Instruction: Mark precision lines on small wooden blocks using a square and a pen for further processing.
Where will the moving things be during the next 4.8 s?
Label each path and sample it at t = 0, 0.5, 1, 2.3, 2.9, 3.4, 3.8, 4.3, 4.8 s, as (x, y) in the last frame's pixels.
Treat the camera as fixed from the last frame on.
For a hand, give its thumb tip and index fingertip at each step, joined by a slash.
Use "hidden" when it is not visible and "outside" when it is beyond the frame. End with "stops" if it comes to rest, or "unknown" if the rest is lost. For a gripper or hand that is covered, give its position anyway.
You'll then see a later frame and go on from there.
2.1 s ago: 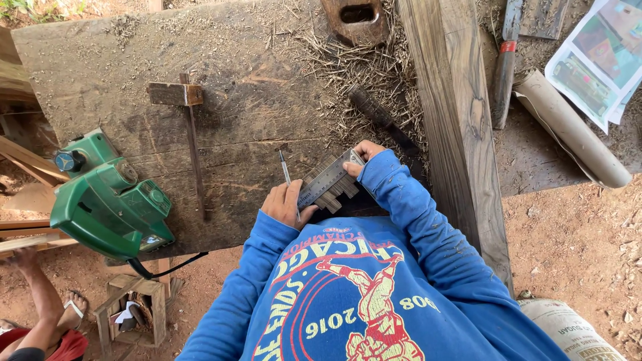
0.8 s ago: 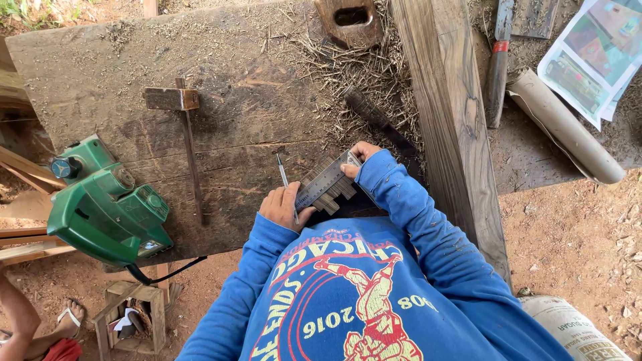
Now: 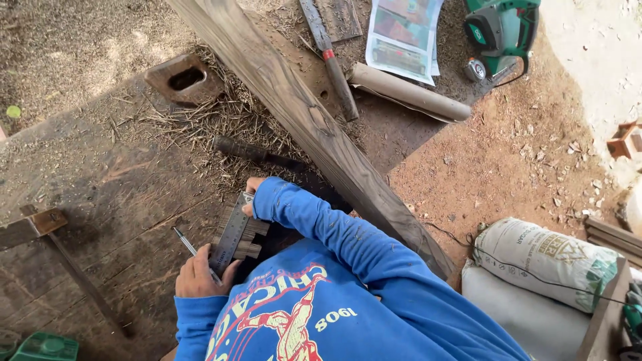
metal try square: (233, 231) (232, 232) (228, 231) (239, 215) (235, 227) (202, 224) (126, 263) (213, 236) (249, 240)
white pen: (195, 253) (198, 256) (192, 270) (240, 246) (223, 293) (162, 284) (135, 331) (166, 287) (178, 272)
bunch of small wooden blocks: (239, 247) (239, 247) (239, 247) (239, 247) (239, 247) (239, 247) (230, 246) (200, 250) (200, 250)
bunch of small wooden blocks: (247, 227) (247, 227) (247, 227) (247, 227) (247, 227) (247, 227) (243, 225) (224, 245) (224, 245)
left hand: (235, 263)/(206, 246) (238, 264)/(210, 250) (213, 268)/(204, 253) (245, 256)/(241, 246) (228, 291)/(224, 287) (203, 273)/(176, 275) (164, 302)/(141, 319) (199, 285)/(181, 285) (221, 271)/(196, 258)
right hand: (245, 210)/(252, 198) (245, 209)/(250, 197) (243, 209)/(247, 192) (246, 209)/(252, 196) (246, 210)/(253, 196) (230, 195)/(227, 189) (256, 243)/(251, 209) (259, 242)/(257, 201) (284, 236)/(265, 217)

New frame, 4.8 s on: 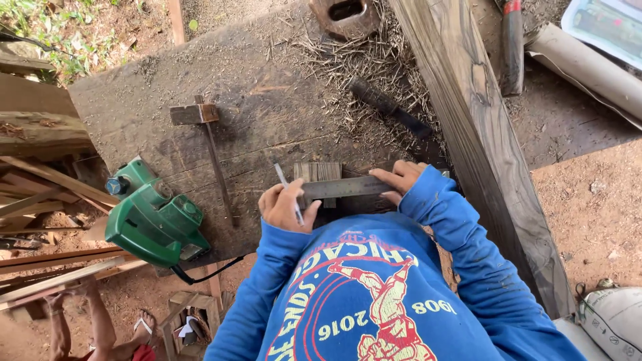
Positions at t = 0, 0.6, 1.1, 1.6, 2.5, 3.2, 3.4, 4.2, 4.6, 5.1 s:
metal try square: (353, 187) (373, 177) stops
white pen: (288, 191) (293, 181) (279, 165) (296, 181) (287, 178) (293, 179) (298, 178) stops
bunch of small wooden blocks: (305, 176) (310, 178) (294, 175) (286, 167) stops
left hand: (320, 205)/(305, 185) (320, 203)/(305, 179) (304, 198)/(294, 172) (315, 199)/(306, 183) (301, 183)/(298, 176) (315, 169)/(314, 164) stops
right hand: (385, 196)/(374, 171) (399, 192)/(390, 164) (396, 190)/(386, 163) stops

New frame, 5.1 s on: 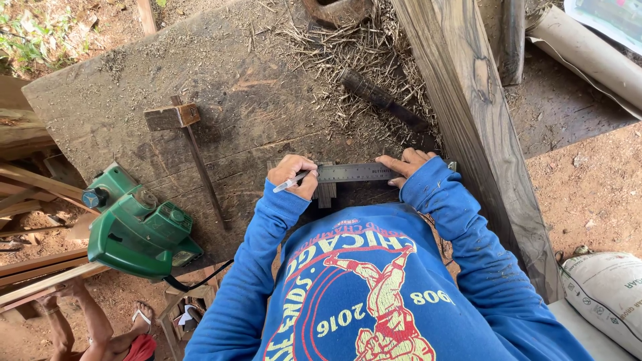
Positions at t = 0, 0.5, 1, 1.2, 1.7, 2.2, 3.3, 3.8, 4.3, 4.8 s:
metal try square: (363, 172) (363, 173) (357, 180) (342, 174) stops
white pen: (292, 183) (280, 184) (260, 202) (274, 202) (277, 200) (273, 198) (262, 180) (263, 180) (261, 180) (253, 190)
bunch of small wooden blocks: (278, 176) (278, 176) (278, 176) (287, 177) (291, 187) (292, 187) (285, 186) stops
left hand: (312, 171)/(311, 167) (306, 169)/(305, 166) (273, 186)/(259, 175) (286, 191)/(272, 179) (291, 187)/(277, 173) (286, 184)/(277, 170) (287, 170)/(283, 167) (287, 169)/(283, 167) (286, 170)/(283, 167) (276, 167)/(274, 162)
right hand: (391, 184)/(379, 159) (391, 185)/(379, 159) (388, 191)/(374, 166) (373, 186)/(359, 160) (367, 185)/(355, 158) stops

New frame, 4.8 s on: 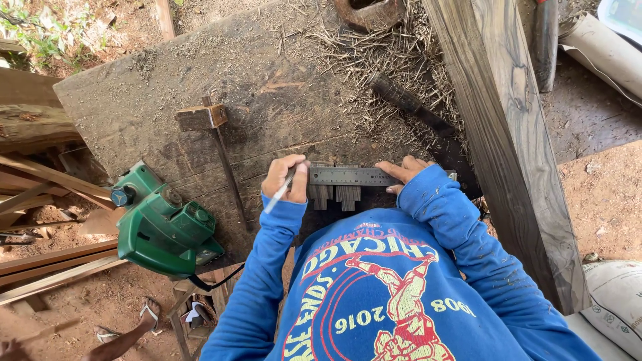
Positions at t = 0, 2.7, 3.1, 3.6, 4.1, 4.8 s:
white pen: (281, 190) (307, 214) stops
left hand: (304, 167)/(303, 162) (316, 196)/(319, 184) stops

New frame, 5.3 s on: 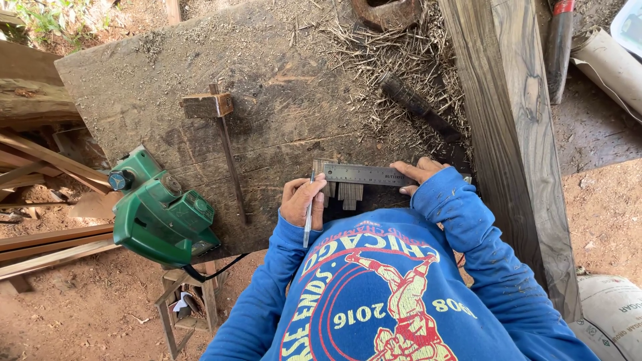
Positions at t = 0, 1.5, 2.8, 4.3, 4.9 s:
white pen: (308, 210) (308, 210) (311, 203) (296, 187) (294, 178)
left hand: (320, 192)/(323, 182) (320, 192)/(324, 181) (322, 179)/(321, 173) (317, 168)/(313, 163) (318, 166)/(314, 165)

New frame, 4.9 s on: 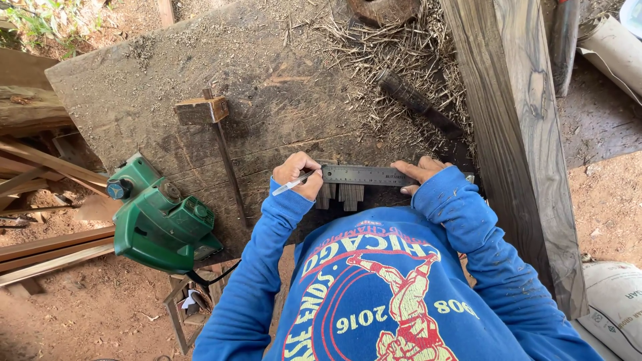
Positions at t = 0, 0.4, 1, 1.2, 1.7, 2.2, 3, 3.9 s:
metal try square: (372, 175) (373, 179) (373, 180) (378, 182) (394, 181) (391, 180) (395, 177) (388, 180)
white pen: (293, 183) (293, 184) (273, 184) (283, 199) (317, 211) (331, 204) (336, 203) (339, 204)
bunch of small wooden blocks: (326, 187) (326, 187) (326, 187) (326, 187) (326, 179) (327, 173) (282, 162) (282, 162)
left hand: (318, 170)/(313, 169) (318, 170)/(314, 169) (302, 162)/(297, 160) (294, 173)/(292, 164) (338, 197)/(324, 182) (353, 207)/(342, 181) (364, 203)/(327, 171) (346, 193)/(341, 184)
right hand: (403, 191)/(395, 164) (405, 194)/(396, 167) (406, 194)/(396, 168) (409, 196)/(400, 170) (424, 198)/(416, 173) (423, 196)/(416, 169) (426, 197)/(419, 171) (418, 201)/(413, 174)

